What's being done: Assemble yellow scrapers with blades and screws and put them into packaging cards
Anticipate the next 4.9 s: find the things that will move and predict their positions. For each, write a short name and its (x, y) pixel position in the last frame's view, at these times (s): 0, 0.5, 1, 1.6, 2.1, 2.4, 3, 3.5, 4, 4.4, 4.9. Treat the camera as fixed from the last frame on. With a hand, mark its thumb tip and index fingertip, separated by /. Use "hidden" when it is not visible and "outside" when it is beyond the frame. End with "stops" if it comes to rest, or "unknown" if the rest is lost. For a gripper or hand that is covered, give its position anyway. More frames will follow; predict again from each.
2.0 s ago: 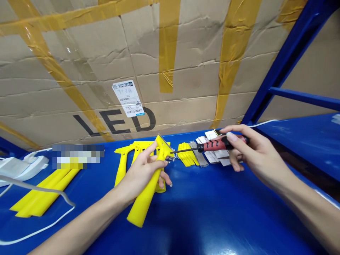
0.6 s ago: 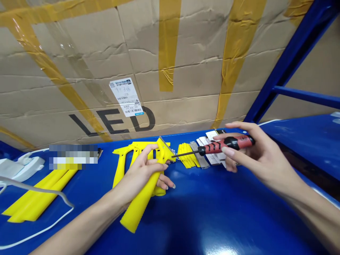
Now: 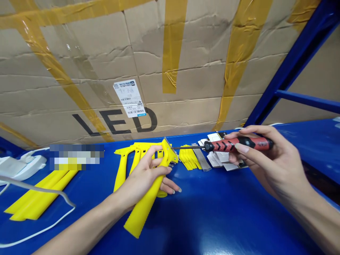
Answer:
red and black screwdriver: (224, 146) (222, 147) (222, 148) (221, 151) (209, 143) (214, 142) (215, 145) (224, 146) (226, 146) (243, 133) (225, 139)
yellow scraper handle: (150, 193) (151, 194) (150, 198) (151, 198) (150, 199) (152, 202) (150, 197) (153, 201) (154, 199) (153, 192) (152, 175)
left hand: (174, 166)/(166, 148) (176, 168)/(166, 152) (177, 168)/(166, 151) (174, 170)/(165, 149) (170, 169)/(160, 148) (170, 170)/(163, 152) (171, 168)/(157, 149) (177, 170)/(165, 149) (178, 169)/(168, 151) (177, 163)/(174, 149) (169, 166)/(178, 156)
right hand: (236, 146)/(243, 132) (232, 145)/(236, 134) (231, 149)/(237, 141) (232, 148)/(234, 128) (222, 134)/(218, 126) (221, 137)/(222, 119) (225, 144)/(224, 125) (229, 144)/(235, 121) (229, 143)/(243, 115) (248, 124)/(257, 117) (230, 129)/(232, 130)

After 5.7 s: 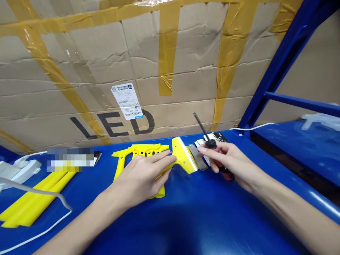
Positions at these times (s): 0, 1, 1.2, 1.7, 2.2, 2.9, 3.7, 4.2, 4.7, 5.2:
red and black screwdriver: (214, 149) (193, 138) (200, 140) (200, 144) (197, 146) (217, 138) (202, 148) (195, 151) (211, 143) (210, 146)
yellow scraper handle: (157, 170) (132, 149) (117, 157) (112, 179) stops
yellow clamp plate: (183, 154) (179, 142) (187, 144) (186, 147) (184, 150) (189, 148) (189, 156) stops
steel scraper blade: (188, 153) (186, 142) (193, 144) (193, 147) (190, 149) (205, 142) (198, 156) stops
left hand: (169, 169)/(178, 162) (136, 152)/(138, 144) (129, 151)/(125, 148) (130, 156)/(125, 151) (136, 150)/(133, 150) (190, 144)/(186, 139) (178, 154)/(180, 153) (177, 160)/(179, 158) (184, 175)/(185, 176) (181, 169)/(173, 175)
right hand: (196, 151)/(199, 156) (176, 146)/(191, 150) (185, 147)/(199, 152) (183, 148)/(196, 154) (181, 152)/(194, 156) (206, 148)/(215, 149) (201, 155)/(205, 157) (193, 161)/(191, 158) (204, 151)/(204, 149) (207, 154)/(206, 151)

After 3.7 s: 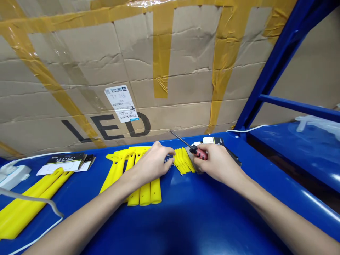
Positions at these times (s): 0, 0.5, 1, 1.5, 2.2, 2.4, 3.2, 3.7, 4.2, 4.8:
red and black screwdriver: (198, 152) (191, 156) (207, 146) (206, 150) (244, 131) (233, 137) (175, 170) (123, 167) (115, 169) (108, 178)
yellow scraper in packaging card: (38, 202) (38, 202) (38, 202) (38, 202) (38, 202) (38, 202) (38, 202) (38, 202) (56, 202) (76, 202)
left hand: (173, 159)/(176, 157) (173, 165)/(174, 163) (179, 180)/(181, 181) (177, 174)/(169, 180) (194, 176)/(188, 178) (199, 178)/(192, 178) (155, 180)/(162, 178) (84, 173)/(83, 170) unknown
right hand: (197, 159)/(201, 161) (189, 165)/(187, 162) (199, 155)/(200, 153) (202, 159)/(202, 155) (226, 138)/(226, 137) (227, 148)/(226, 143) (166, 181)/(167, 161) (114, 170)/(122, 162) (105, 174)/(117, 164) (96, 187)/(111, 174)

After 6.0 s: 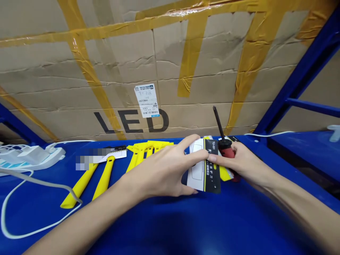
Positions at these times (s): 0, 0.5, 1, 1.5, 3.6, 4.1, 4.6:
red and black screwdriver: (225, 147) (261, 139) (296, 128) (302, 128) (234, 149) (234, 148) (239, 148)
yellow scraper handle: (205, 169) (216, 149) (240, 118) (244, 118) (161, 175) (162, 183) (167, 186)
black and white packaging card: (204, 167) (179, 155) (232, 144) (247, 150) (244, 150) stops
yellow clamp plate with blade: hidden (242, 146) (270, 127) (275, 127) (182, 143) (182, 145) (185, 149)
left hand: (194, 192)/(207, 161) (177, 173)/(174, 148) (235, 161)/(218, 144) (252, 170)/(240, 144) (183, 159)/(176, 142) (186, 163)/(177, 146) (189, 164)/(176, 146)
right hand: (204, 160)/(218, 162) (234, 152)/(248, 152) (261, 126)/(275, 135) (265, 125)/(277, 133) (236, 148)/(234, 147) (242, 139)/(244, 132) (247, 138)/(241, 138)

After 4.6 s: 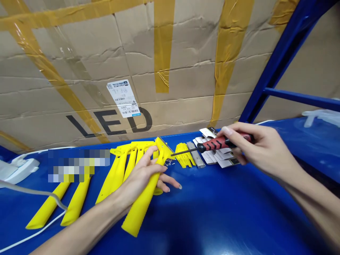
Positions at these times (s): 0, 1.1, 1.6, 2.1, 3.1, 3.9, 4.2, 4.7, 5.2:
red and black screwdriver: (215, 144) (212, 143) (214, 144) (212, 145) (210, 144) (211, 142) (209, 144) (211, 141) (214, 136)
left hand: (167, 166)/(158, 146) (167, 168)/(155, 148) (168, 169)/(158, 152) (164, 167)/(154, 151) (165, 167)/(157, 152) (168, 161)/(160, 146) (168, 161)/(159, 147) (172, 164)/(161, 149) (175, 164)/(163, 148)
right hand: (220, 134)/(217, 133) (217, 139)/(214, 126) (218, 138)/(216, 123) (216, 141)/(214, 127) (213, 143)/(218, 114) (218, 135)/(219, 132) (217, 133)/(216, 135) (216, 143)/(226, 126) (222, 136)/(226, 122)

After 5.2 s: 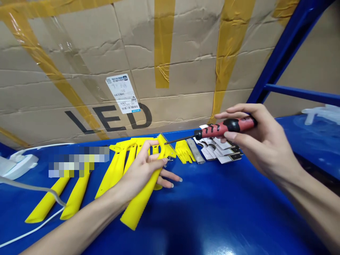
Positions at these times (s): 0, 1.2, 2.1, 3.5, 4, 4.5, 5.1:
red and black screwdriver: (215, 130) (216, 130) (212, 134) (206, 134) (195, 139) (210, 133) (214, 135)
yellow scraper handle: (144, 188) (145, 187) (145, 187) hidden (147, 160) (144, 159) (144, 159)
yellow clamp plate with blade: (167, 146) (168, 147) (167, 147) hidden (173, 144) (187, 131) (191, 133)
left hand: (176, 159)/(163, 144) (171, 157)/(159, 142) (169, 156)/(160, 141) unknown
right hand: (223, 130)/(228, 116) (224, 134)/(236, 101) (216, 136)/(230, 102) (197, 143)/(192, 128) (171, 150)/(184, 153) (186, 134)/(195, 139) (190, 138)/(201, 143)

